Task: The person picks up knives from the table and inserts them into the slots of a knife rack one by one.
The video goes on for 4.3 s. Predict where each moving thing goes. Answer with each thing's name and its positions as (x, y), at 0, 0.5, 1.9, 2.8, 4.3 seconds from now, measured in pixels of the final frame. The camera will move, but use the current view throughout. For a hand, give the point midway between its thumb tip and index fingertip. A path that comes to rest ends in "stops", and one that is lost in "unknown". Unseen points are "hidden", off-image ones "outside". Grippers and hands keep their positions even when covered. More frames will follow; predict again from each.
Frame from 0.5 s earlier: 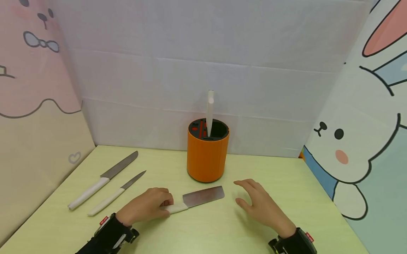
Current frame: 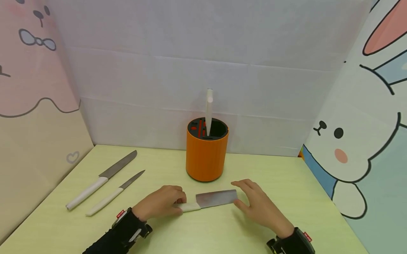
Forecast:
white-handled cleaver with a rectangular blade: (202, 201) (215, 204) (225, 205) stops
left hand: (182, 209) (196, 209) (201, 201) (182, 191) (181, 190)
right hand: (232, 192) (230, 194) (230, 194) (212, 195) (209, 209)

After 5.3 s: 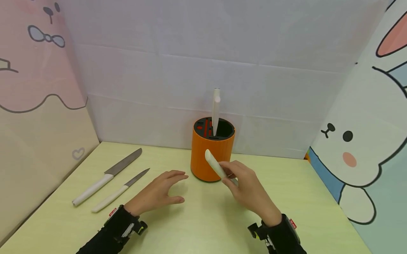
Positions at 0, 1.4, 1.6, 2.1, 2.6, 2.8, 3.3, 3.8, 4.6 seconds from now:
white-handled cleaver with a rectangular blade: (223, 175) (219, 159) (218, 160) (218, 160) (216, 160) (216, 160) (216, 161) (216, 161) (212, 137)
left hand: (185, 189) (187, 179) (187, 178) (197, 160) (215, 136) (219, 135) (221, 135) (222, 136) (219, 101)
right hand: (219, 174) (219, 153) (218, 153) (218, 154) (215, 155) (215, 155) (215, 156) (215, 156) (222, 158)

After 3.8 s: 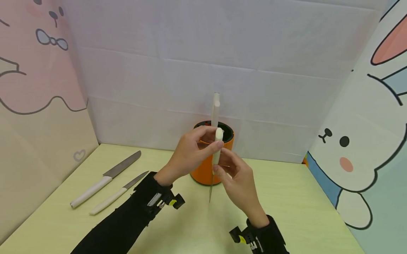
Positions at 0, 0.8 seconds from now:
white-handled cleaver with a rectangular blade: (215, 164) (212, 139)
left hand: (221, 139) (219, 104)

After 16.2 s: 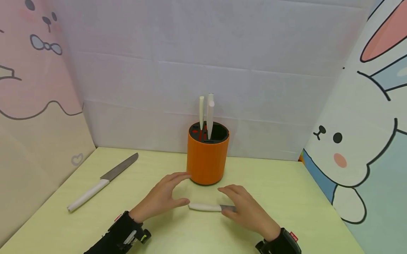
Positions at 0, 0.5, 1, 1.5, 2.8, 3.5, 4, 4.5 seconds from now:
small white-handled paring knife: (217, 208) (217, 208) (214, 207) (214, 208) (217, 181) (214, 175) stops
right hand: (219, 201) (204, 205) (205, 208) (205, 208) (212, 178) (214, 171) stops

